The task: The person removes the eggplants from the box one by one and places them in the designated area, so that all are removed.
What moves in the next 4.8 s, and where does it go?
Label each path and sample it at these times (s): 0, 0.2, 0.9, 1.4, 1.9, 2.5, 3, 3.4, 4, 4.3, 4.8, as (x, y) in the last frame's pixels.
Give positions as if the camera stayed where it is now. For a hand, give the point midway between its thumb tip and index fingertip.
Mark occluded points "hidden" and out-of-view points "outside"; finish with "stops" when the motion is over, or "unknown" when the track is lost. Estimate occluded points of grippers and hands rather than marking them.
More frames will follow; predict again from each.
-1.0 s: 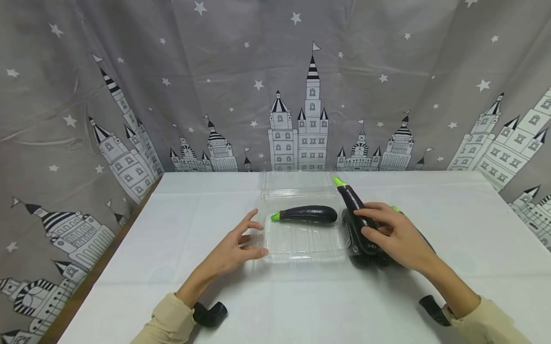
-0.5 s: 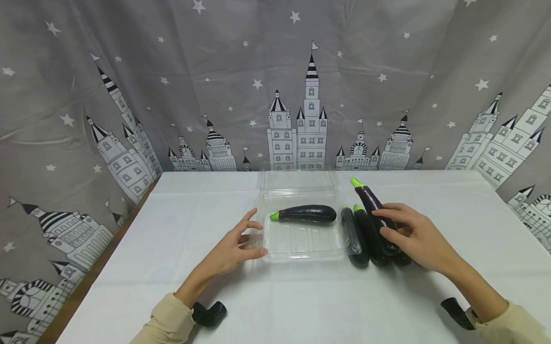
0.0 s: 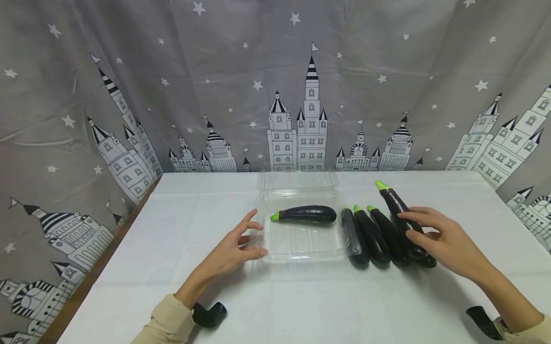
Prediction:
dark purple eggplant: (404, 221) (413, 221) (430, 228) (432, 229) (432, 232) stops
right hand: (390, 223) (400, 225) (415, 228) (419, 228) (418, 230) (415, 235) (414, 236) (417, 235) (420, 236) (424, 235) (408, 232)

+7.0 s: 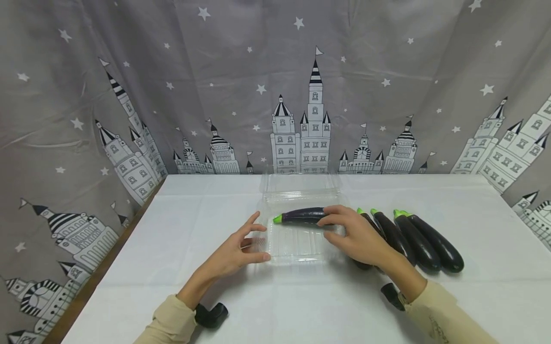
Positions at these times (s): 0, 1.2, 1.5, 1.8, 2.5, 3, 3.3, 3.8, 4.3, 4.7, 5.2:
right hand: (311, 230) (296, 222) (294, 225) (292, 228) (294, 230) (292, 231) (289, 229) (285, 228) (287, 227) (288, 224) (294, 219)

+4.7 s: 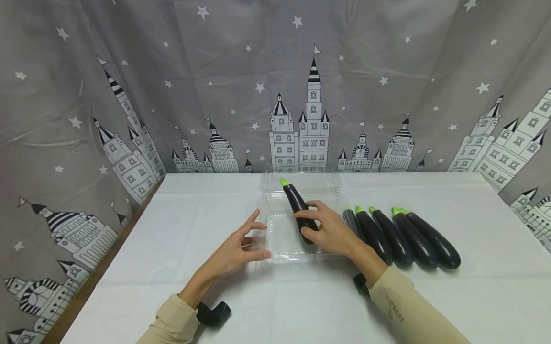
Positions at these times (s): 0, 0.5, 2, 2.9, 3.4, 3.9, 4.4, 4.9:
dark purple eggplant: (301, 212) (305, 206) (415, 215) (450, 223) (457, 231) (452, 234) stops
right hand: (287, 222) (293, 217) (401, 225) (437, 229) (443, 235) stops

